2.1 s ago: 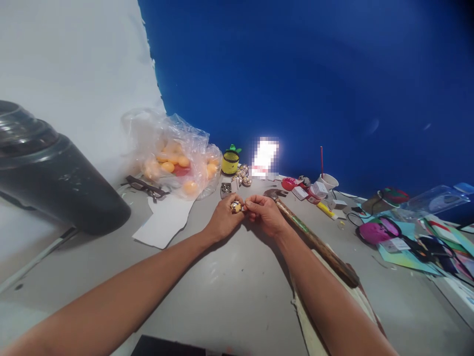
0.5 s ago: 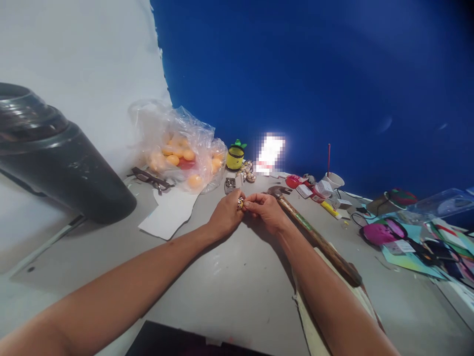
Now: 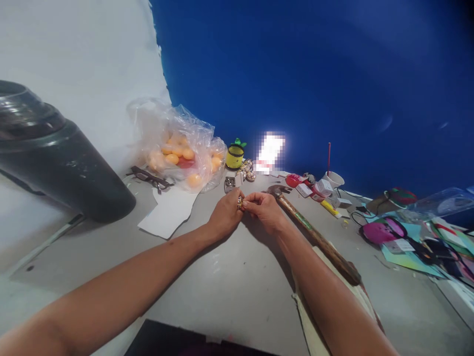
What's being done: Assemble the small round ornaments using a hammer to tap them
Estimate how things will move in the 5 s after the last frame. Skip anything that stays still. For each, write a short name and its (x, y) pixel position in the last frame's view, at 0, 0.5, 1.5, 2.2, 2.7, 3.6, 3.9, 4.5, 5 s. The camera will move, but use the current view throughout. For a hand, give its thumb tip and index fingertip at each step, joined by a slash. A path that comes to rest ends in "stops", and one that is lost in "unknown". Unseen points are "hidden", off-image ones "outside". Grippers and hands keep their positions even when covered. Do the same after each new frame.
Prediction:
small round gold ornament: (240, 203) (239, 202) (242, 201) (237, 195) (236, 193) (236, 195) (236, 194) (233, 192) (235, 195)
claw hammer with wooden handle: (310, 230) (310, 230) (310, 230) (307, 227) (289, 206) (293, 205) stops
left hand: (239, 208)/(242, 204) (243, 205)/(242, 202) (252, 209)/(250, 195) (245, 204)/(243, 190) (241, 201)/(243, 194) (245, 198)/(243, 197) (245, 200)/(243, 199) (243, 199)/(242, 189) (247, 201)/(246, 193)
right hand: (240, 204)/(243, 206) (240, 202)/(245, 205) (259, 183)/(262, 200) (272, 197)/(280, 195) (264, 188)/(263, 185) (265, 186)/(265, 185) (263, 186)/(265, 185) (264, 189)/(263, 187) (265, 192)/(262, 189)

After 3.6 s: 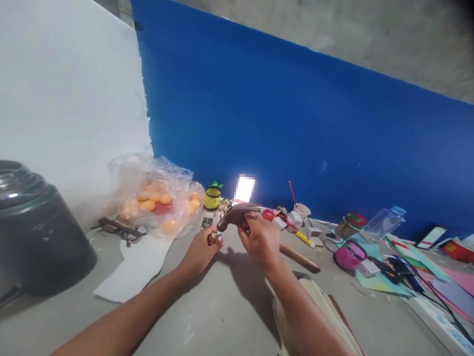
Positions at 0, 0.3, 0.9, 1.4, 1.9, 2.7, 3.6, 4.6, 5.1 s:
claw hammer with wooden handle: (269, 241) (269, 241) (269, 242) (270, 244) (264, 242) (266, 242) (270, 245) (275, 251) (287, 265)
left hand: (223, 241)/(222, 240) (223, 243)/(222, 242) (222, 242)/(221, 231) (225, 244)/(225, 235) (223, 242)/(224, 233) (225, 246)/(228, 239) (227, 244)/(229, 233) (225, 248)/(225, 227) (228, 245)/(227, 239)
right hand: (241, 226)/(242, 225) (240, 226)/(242, 225) (240, 229)/(240, 227) (242, 232)/(239, 229) (242, 232)/(239, 229) (247, 231)/(243, 232) (244, 233)/(240, 230) (244, 235)/(240, 228) (254, 236)/(257, 231)

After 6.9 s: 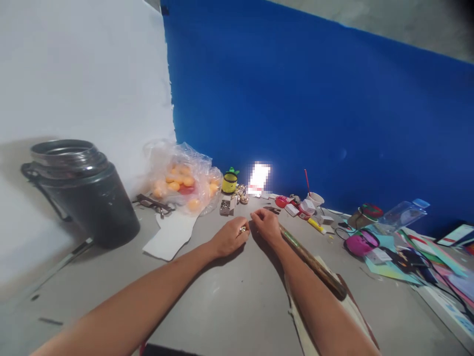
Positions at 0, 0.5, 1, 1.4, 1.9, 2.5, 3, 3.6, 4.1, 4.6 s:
small round gold ornament: (242, 229) (242, 230) (243, 228) (242, 226) (240, 226) (238, 224) stops
left hand: (247, 232)/(246, 234) (244, 236)/(245, 238) (244, 233)/(244, 235) (243, 232)/(242, 234) (244, 229)/(245, 228) (244, 229)/(241, 231) (240, 228)/(241, 229) (240, 229)/(242, 228) (240, 228)/(243, 222) (242, 228)/(246, 217)
right hand: (252, 213)/(252, 219) (243, 200)/(243, 204) (229, 201)/(227, 198) (226, 206)/(224, 201) (225, 206)/(223, 199) (239, 205)/(236, 205) (250, 222)/(249, 222) (252, 224)/(252, 223) (253, 222)/(255, 223) (256, 214)/(260, 213)

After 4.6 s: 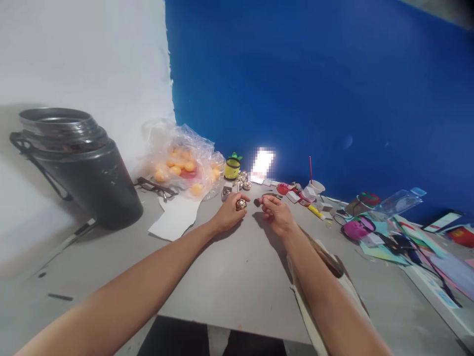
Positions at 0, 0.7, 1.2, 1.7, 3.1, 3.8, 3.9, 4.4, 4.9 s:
left hand: (246, 212)/(250, 202) (250, 214)/(251, 200) (252, 214)/(250, 204) (251, 213)/(250, 204) (255, 213)/(251, 203) (254, 215)/(254, 201) (253, 215)/(254, 203) (255, 215)/(255, 206) (256, 213)/(256, 208)
right hand: (261, 198)/(263, 198) (258, 203)/(258, 203) (256, 206)/(256, 208) (256, 206)/(256, 209) (255, 205)/(255, 209) (260, 202)/(259, 205) (258, 203)/(258, 206) (253, 207)/(254, 210) (251, 208)/(252, 212)

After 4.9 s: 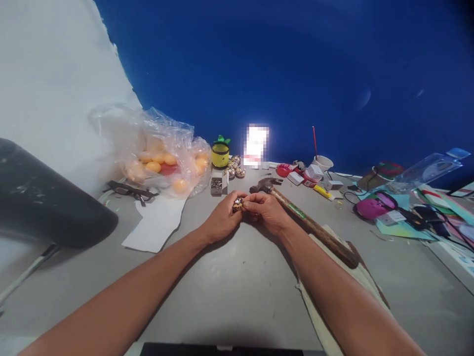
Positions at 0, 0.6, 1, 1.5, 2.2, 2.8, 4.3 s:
small round gold ornament: (238, 205) (239, 204) (238, 204) (238, 203) (239, 203) (231, 197) (229, 194)
claw hammer with wooden handle: (304, 219) (304, 219) (304, 219) (304, 219) (303, 218) (298, 199) (294, 198)
left hand: (250, 208)/(250, 200) (242, 211)/(247, 203) (242, 211)/(245, 204) (249, 208)/(246, 200) (243, 201)/(247, 197) (240, 204)/(239, 192) (241, 203)/(239, 191)
right hand: (242, 204)/(245, 206) (240, 206)/(244, 207) (239, 207)/(243, 207) (243, 199)/(247, 205) (269, 196)/(275, 192) (267, 185)/(268, 177) (263, 187)/(263, 178)

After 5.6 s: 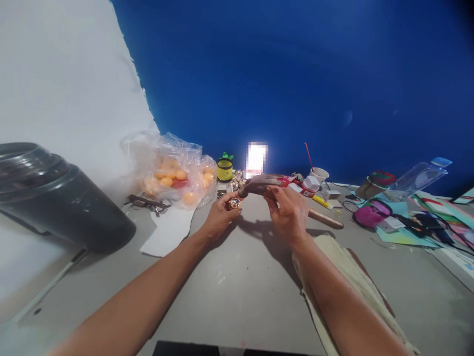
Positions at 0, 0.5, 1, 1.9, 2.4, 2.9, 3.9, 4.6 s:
small round gold ornament: (233, 204) (232, 206) (235, 205) (240, 216) (242, 219) (242, 217) (238, 212) (239, 207)
claw hammer with wooden handle: (291, 205) (290, 209) (294, 207) (304, 231) (300, 228) stops
left hand: (244, 213)/(244, 199) (241, 214)/(241, 189) (238, 214)/(238, 185) (244, 220)/(249, 217) (246, 225)/(251, 223) (247, 223)/(251, 218) (240, 220)/(246, 210) (248, 216)/(247, 199)
right hand: (264, 195)/(265, 190) (263, 197)/(263, 189) (265, 197)/(265, 188) (267, 206)/(270, 202) (226, 190)/(226, 190) (223, 196)/(222, 193) (223, 185)/(221, 185) (257, 199)/(258, 200)

